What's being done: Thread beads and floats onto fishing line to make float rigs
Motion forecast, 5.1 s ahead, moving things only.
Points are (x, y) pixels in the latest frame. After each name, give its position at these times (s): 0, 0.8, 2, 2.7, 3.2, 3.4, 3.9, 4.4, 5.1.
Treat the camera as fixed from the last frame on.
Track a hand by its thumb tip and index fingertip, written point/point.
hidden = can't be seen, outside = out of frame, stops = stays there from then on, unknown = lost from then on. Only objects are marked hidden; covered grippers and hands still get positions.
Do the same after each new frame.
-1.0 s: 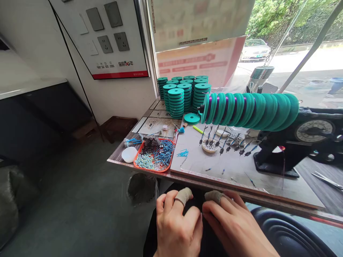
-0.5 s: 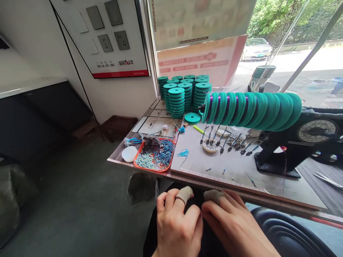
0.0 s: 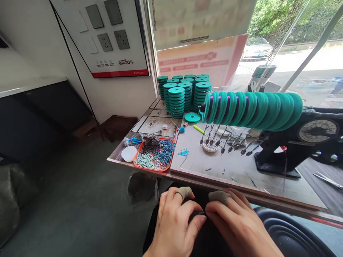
thin blue sleeve tube: (202, 213) (204, 213) (190, 201) (188, 198) stops
left hand: (203, 218)/(204, 214) (199, 214)/(202, 216) (171, 187)/(175, 189) (163, 167)/(164, 167) (161, 162)/(161, 165) (161, 161)/(163, 165) (174, 189)/(175, 177) (175, 193)/(175, 179) (175, 192)/(179, 184)
right hand: (210, 209)/(208, 216) (210, 208)/(207, 216) (197, 201)/(194, 204) (196, 197)/(193, 200) (196, 197)/(193, 202) (196, 197)/(193, 202) (197, 202)/(195, 204) stops

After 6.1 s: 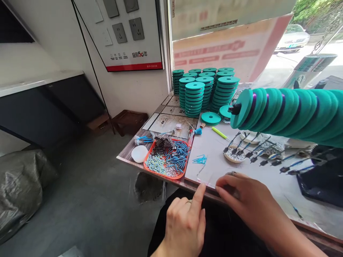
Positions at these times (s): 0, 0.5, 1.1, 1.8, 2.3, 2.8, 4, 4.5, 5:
thin pink fishing line: (211, 187) (211, 187) (221, 189) (227, 188) (227, 187) (254, 207) (242, 204) (241, 207) (247, 205)
left hand: (198, 207)/(203, 184) (196, 207)/(202, 182) (192, 204)/(202, 181) (195, 198)/(202, 179) (195, 196)/(203, 179) unknown
right hand: (219, 186)/(217, 192) (220, 186)/(218, 193) (237, 189)/(238, 199) (261, 196)/(263, 209) (259, 194)/(257, 205) (263, 210)/(260, 215) (246, 206)/(252, 224) (244, 210)/(243, 220) (248, 210)/(247, 222)

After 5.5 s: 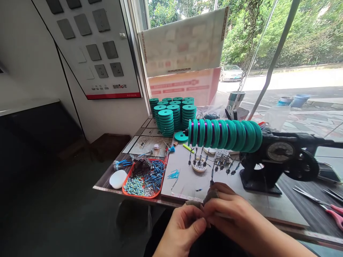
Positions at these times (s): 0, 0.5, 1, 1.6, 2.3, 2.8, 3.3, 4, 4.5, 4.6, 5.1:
small metal swivel with green bead: hidden hidden (202, 222) (202, 223) (207, 234) (224, 242) (202, 228) (218, 238) (218, 240) (219, 240) hidden
thin pink fishing line: (204, 210) (209, 210) (202, 219) (203, 219) (236, 224) (227, 249) (212, 235) (219, 230) (217, 231) (219, 233) (197, 216)
left hand: (208, 221)/(208, 222) (205, 220)/(205, 224) (205, 225)/(205, 230) (204, 228)/(205, 235) (209, 240)/(205, 236) (228, 251)/(223, 249) (203, 225)/(203, 230) (219, 235)/(222, 242) (225, 243)/(219, 243) (223, 241)/(219, 242) (212, 227)/(215, 235)
right hand: (206, 214)/(208, 224) (215, 211)/(210, 209) (201, 220)/(202, 225) (202, 219)/(205, 228) (254, 224)/(250, 222) outside (221, 246)/(212, 233) (225, 227)/(224, 228) (221, 231)/(214, 219) (221, 236)/(217, 230) (208, 225)/(204, 233)

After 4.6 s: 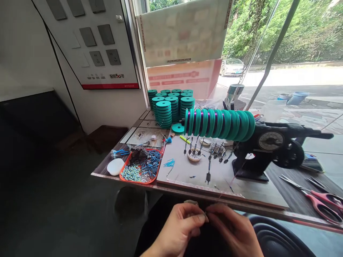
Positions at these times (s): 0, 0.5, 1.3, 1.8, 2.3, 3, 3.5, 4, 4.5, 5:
small metal swivel with green bead: (206, 218) hidden hidden (203, 215) (207, 215) (204, 213) (205, 213) (208, 217) (204, 207) (208, 219)
thin pink fishing line: (207, 212) (188, 198) (190, 187) (209, 206) (218, 201) (219, 196) (219, 196) (219, 195) (209, 201) (218, 202)
left hand: (210, 218)/(207, 219) (200, 207)/(203, 213) (192, 194)/(194, 202) (203, 211)/(201, 216) (204, 218)/(208, 221) (208, 211)/(206, 219) (208, 212)/(205, 220) (209, 216)/(208, 221) (205, 211)/(204, 212) (209, 215)/(207, 220)
right hand: (209, 215)/(206, 211) (197, 205)/(194, 212) (189, 182)/(192, 190) (221, 206)/(215, 203) unknown

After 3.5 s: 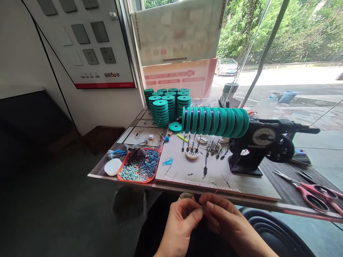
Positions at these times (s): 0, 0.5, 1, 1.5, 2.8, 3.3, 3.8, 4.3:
small metal swivel with green bead: (203, 208) (206, 212) (202, 203) (206, 214) hidden (206, 214) (210, 215) hidden
thin pink fishing line: (216, 191) (216, 190) (207, 197) (216, 197) (196, 191) (215, 202) (221, 196) (218, 198)
left hand: (206, 208)/(204, 215) (207, 211)/(207, 216) (203, 206)/(202, 207) (207, 210)/(206, 215) (194, 202)/(207, 199) (207, 216)/(203, 213) (213, 220)/(208, 216) (200, 211)/(203, 216)
right hand: (207, 203)/(202, 203) (209, 208)/(201, 198) (215, 201)/(215, 201) (211, 215)/(205, 213) (192, 179)/(191, 186) (223, 228)/(205, 228) (210, 220)/(210, 226) (206, 232)/(206, 248)

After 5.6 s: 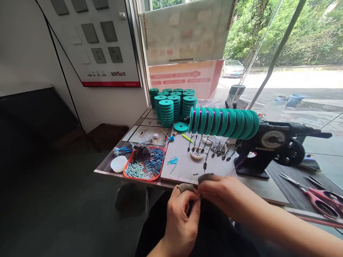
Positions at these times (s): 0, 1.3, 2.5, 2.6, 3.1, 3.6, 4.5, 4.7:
small metal swivel with green bead: hidden (213, 216) (202, 204) (202, 205) (201, 204) (199, 203) (198, 201) (198, 201)
thin pink fishing line: (199, 193) (225, 194) (211, 195) (211, 195) (206, 196) (197, 196) (184, 189) (199, 193)
left hand: (198, 198)/(201, 206) (215, 216)/(210, 217) (203, 208)/(196, 204) (204, 209)/(198, 206) (194, 205)/(199, 209) (199, 202)/(200, 207) (192, 203)/(204, 200) (201, 203)/(196, 203)
right hand: (202, 191)/(197, 196) (212, 220)/(213, 231) (217, 223)/(201, 221) (219, 226)/(201, 221) (200, 221)/(205, 235) (196, 193)/(192, 193) (179, 181)/(184, 187) (203, 198)/(195, 201)

